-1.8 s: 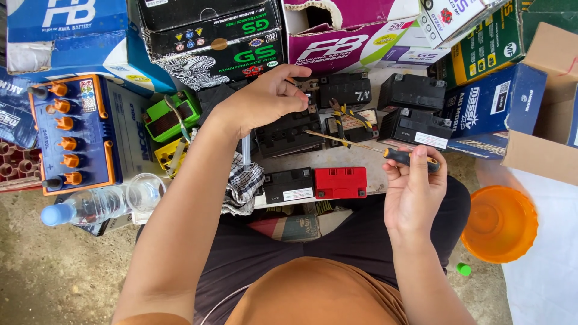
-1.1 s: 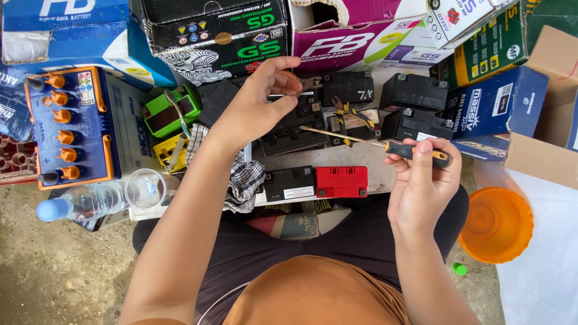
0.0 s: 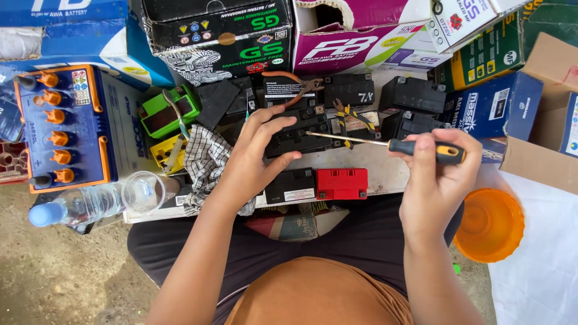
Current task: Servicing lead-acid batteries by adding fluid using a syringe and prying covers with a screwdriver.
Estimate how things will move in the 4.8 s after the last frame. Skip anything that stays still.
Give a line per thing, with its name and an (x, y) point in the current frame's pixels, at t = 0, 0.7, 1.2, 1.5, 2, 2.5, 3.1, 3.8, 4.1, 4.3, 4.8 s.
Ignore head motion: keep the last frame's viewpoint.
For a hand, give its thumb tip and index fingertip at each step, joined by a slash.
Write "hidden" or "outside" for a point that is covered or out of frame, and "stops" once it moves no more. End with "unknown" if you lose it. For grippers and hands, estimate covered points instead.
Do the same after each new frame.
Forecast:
black and orange screwdriver: (385, 144) (372, 142) (368, 148) (374, 148) (382, 150) (383, 148) (385, 148) (386, 149) (386, 149) (387, 149) (393, 158)
left hand: (300, 153)/(295, 117) (302, 149)/(302, 127) (303, 140)/(303, 133) (307, 134)/(308, 126) (301, 117)/(300, 74) (298, 111)/(302, 74) (301, 115)/(309, 76) (295, 113)/(324, 83) (296, 115)/(319, 84) (295, 115)/(317, 87) (308, 152)/(309, 122)
right hand: (430, 138)/(441, 133) (426, 139)/(426, 138) (422, 144)/(421, 143) (429, 147)/(429, 147) (439, 150)/(437, 153) (440, 149)/(439, 151) (440, 150)/(440, 153) (443, 150)/(443, 152) (443, 150)/(443, 152) (443, 151)/(444, 152) (428, 163)/(450, 159)

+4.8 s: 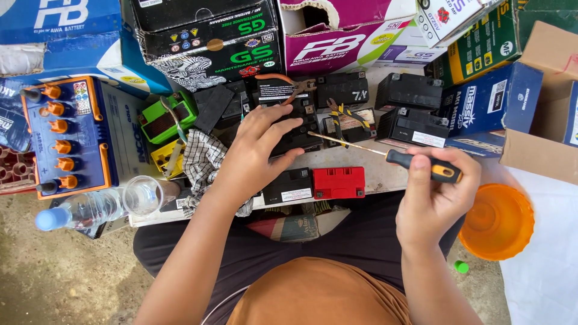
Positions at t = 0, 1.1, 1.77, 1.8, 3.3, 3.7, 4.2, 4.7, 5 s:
black and orange screwdriver: (383, 154) (370, 156) (370, 155) (369, 154) (368, 153) (368, 154) (374, 156) stops
left hand: (300, 151)/(298, 121) (299, 138)/(304, 125) (295, 134)/(300, 126) (295, 134)/(300, 126) (299, 126)/(303, 124) (301, 125)/(303, 124) (300, 122)/(301, 122) (302, 123)/(302, 121) (297, 119)/(304, 112)
right hand: (418, 158)/(440, 154) (426, 157)/(426, 160) (424, 158)/(423, 160) (423, 158)/(422, 161) (422, 155)/(421, 161) (423, 158)/(421, 163) (429, 160)/(428, 164) stops

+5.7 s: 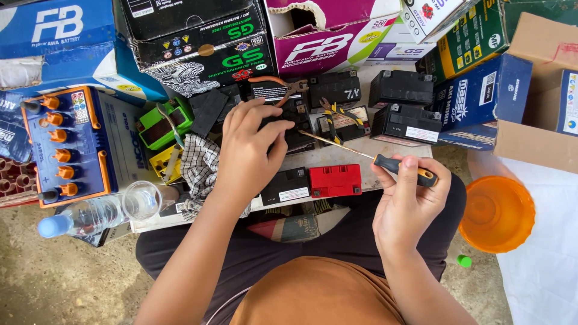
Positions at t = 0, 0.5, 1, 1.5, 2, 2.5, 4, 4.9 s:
black and orange screwdriver: (367, 156) (365, 156) (358, 152) (376, 147) (377, 145) (376, 147) (362, 165) (367, 162)
left hand: (280, 130)/(292, 125) (282, 134)/(294, 125) (291, 132)/(291, 125) (306, 125)/(305, 123) (298, 119)/(300, 93) (300, 121)/(308, 93) (293, 133)/(296, 117) (301, 139)/(300, 126)
right hand: (415, 157)/(420, 160) (415, 160)/(420, 163) (409, 150)/(409, 156) (433, 148)/(432, 151) (435, 147)/(435, 149) (433, 148)/(433, 150) (373, 177)/(399, 180) (388, 167)/(413, 168)

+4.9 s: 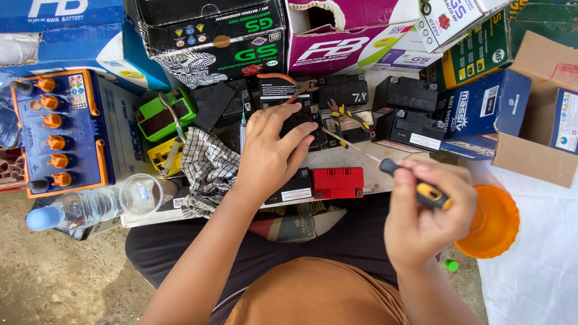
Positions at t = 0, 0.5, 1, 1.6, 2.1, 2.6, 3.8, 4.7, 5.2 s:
black and orange screwdriver: (381, 162) (377, 167) (360, 156) (388, 165) (383, 152) (371, 137) (369, 185) (358, 178) (356, 178)
left hand: (310, 137)/(311, 123) (309, 137)/(311, 124) (309, 139)/(312, 125) (308, 137)/(313, 123) (308, 137)/(314, 123) (307, 137)/(314, 122) (308, 136)/(314, 122) (309, 137)/(314, 121) (303, 144)/(303, 141)
right hand: (402, 168)/(430, 171) (391, 175)/(420, 179) (355, 159)/(382, 158) (422, 172)/(444, 176) (403, 147)/(428, 153) (364, 115)/(393, 121) (384, 208)/(401, 207) (377, 206)/(377, 192) (387, 195)/(386, 188)

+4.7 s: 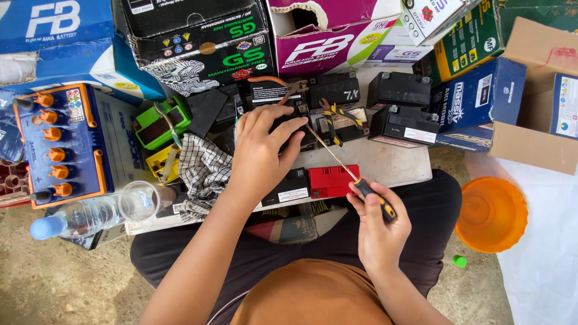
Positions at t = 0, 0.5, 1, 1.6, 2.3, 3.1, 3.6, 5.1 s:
black and orange screwdriver: (351, 174) (349, 174) (354, 165) (347, 164) (364, 160) (366, 158) (374, 137) (353, 120)
clear plastic syringe: (234, 138) (234, 138) (234, 138) (234, 138) hidden hidden (240, 147) (219, 157)
left hand: (299, 134)/(303, 119) (293, 142)/(292, 139) (253, 137)/(242, 114) (247, 136)/(235, 104) (281, 124)/(282, 94) (290, 120)/(293, 93) (263, 134)/(259, 113) (224, 183)/(227, 160)
right hand: (371, 201)/(371, 187) (381, 189)/(380, 183) (388, 180)/(387, 176) (380, 178)/(380, 173) (394, 176)/(395, 175) (397, 174)/(398, 174) (378, 156)/(384, 151) (344, 163)/(340, 156)

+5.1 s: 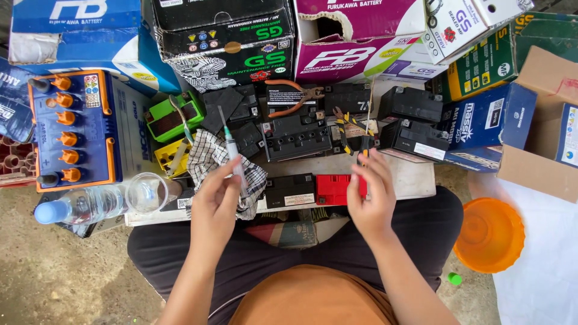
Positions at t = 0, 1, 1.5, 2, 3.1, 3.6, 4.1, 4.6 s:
black and orange screwdriver: (368, 131) (359, 142) stops
clear plastic syringe: (234, 155) (291, 175) (323, 136) (348, 175) (329, 204) (330, 176) (338, 149) (339, 141)
left hand: (237, 182)/(242, 159) (284, 192)/(300, 168) (270, 169)/(244, 139) (290, 174)/(251, 144) (290, 167)/(255, 140) (290, 166)/(253, 138) (275, 172)/(252, 141) (276, 172)/(254, 140)
right hand: (354, 173)/(352, 165) (297, 204)/(306, 183) (351, 143)/(357, 112) (388, 170)/(386, 152) (372, 208)/(373, 185) (372, 184)/(376, 158) (373, 148)/(377, 125) (374, 139)/(374, 113)

